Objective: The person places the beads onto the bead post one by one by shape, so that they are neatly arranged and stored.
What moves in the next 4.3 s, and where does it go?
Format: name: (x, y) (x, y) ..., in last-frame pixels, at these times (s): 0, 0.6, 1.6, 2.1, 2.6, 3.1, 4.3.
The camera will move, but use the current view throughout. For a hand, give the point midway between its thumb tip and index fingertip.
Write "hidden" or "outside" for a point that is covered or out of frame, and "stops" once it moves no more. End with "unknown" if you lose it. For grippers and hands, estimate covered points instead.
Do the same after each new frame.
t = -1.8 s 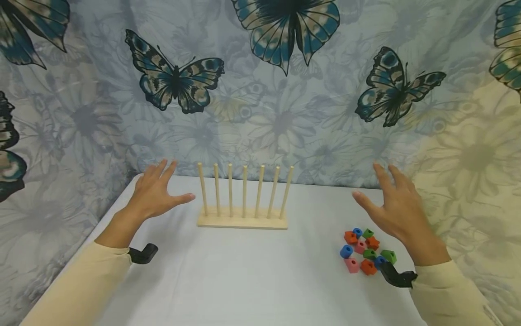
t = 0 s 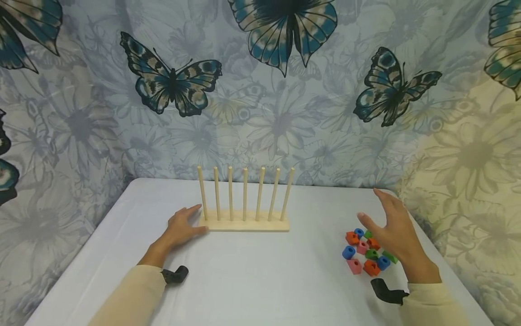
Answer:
green wooden bead: (391, 257) (391, 257) (391, 257) (391, 257) (391, 257) (396, 252) (376, 198)
right hand: (376, 202) (386, 210) (410, 236) (405, 247) (402, 255) (406, 253) (382, 198)

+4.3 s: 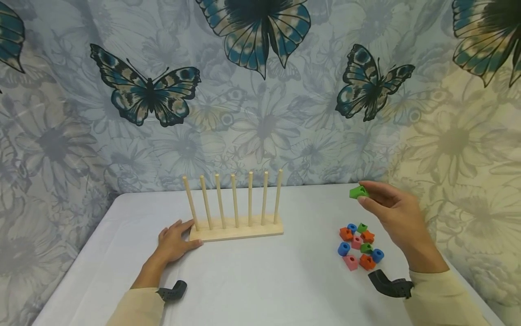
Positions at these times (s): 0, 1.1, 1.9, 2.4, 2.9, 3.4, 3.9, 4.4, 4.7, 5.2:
green wooden bead: (358, 192) (266, 172) (219, 163) (190, 166) (186, 170) (184, 175) (185, 180) (186, 187) (188, 195) (191, 205)
right hand: (368, 192) (272, 172) (223, 162) (194, 163) (188, 167) (186, 171) (188, 175) (192, 180) (194, 187) (197, 199)

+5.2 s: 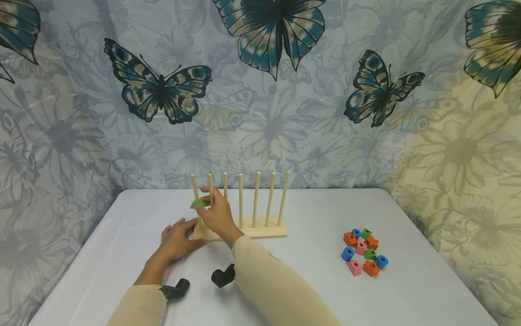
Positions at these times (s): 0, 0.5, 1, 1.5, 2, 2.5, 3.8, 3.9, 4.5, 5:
green wooden bead: (198, 204) (198, 212) (199, 220) (200, 227) stops
right hand: (204, 198) (206, 208) (208, 216) (209, 218) (209, 201) (219, 187) (307, 198) (315, 198) (363, 192) (389, 195)

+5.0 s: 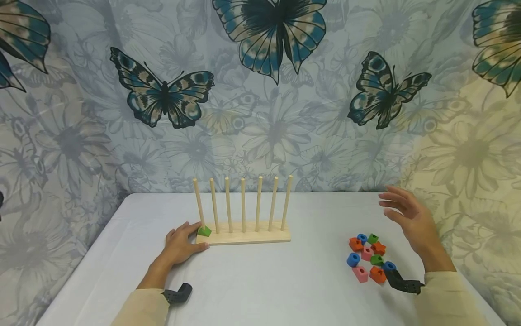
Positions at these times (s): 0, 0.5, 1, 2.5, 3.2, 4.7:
green wooden bead: (373, 238) (373, 238) (373, 238) (375, 225) (373, 198) (283, 173)
right hand: (394, 198) (397, 211) (393, 225) (384, 227) (385, 200) (295, 175)

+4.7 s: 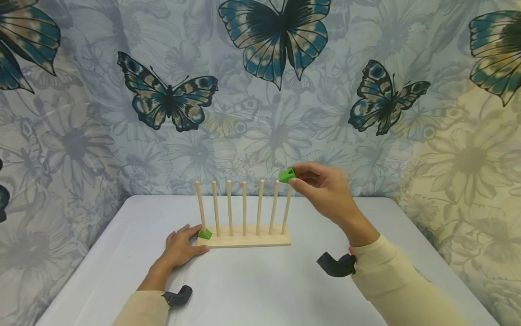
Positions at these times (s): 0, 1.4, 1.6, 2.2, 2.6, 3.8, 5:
green wooden bead: (287, 176) (205, 172) (200, 172) (196, 179) (197, 186) (201, 209) (203, 228)
right hand: (297, 178) (212, 171) (207, 172) (202, 178) (203, 184) (209, 203) (213, 222)

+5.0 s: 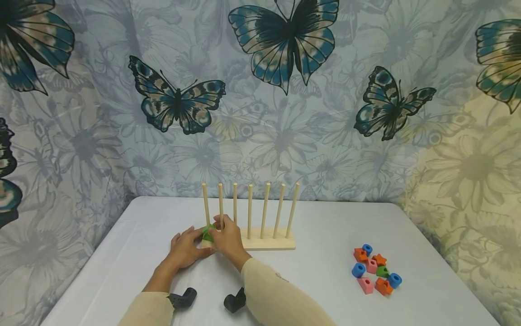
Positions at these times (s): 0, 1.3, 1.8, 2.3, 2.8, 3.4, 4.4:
right hand: (218, 224) (252, 215) (289, 224) (326, 233) (384, 237) (405, 253) (394, 275)

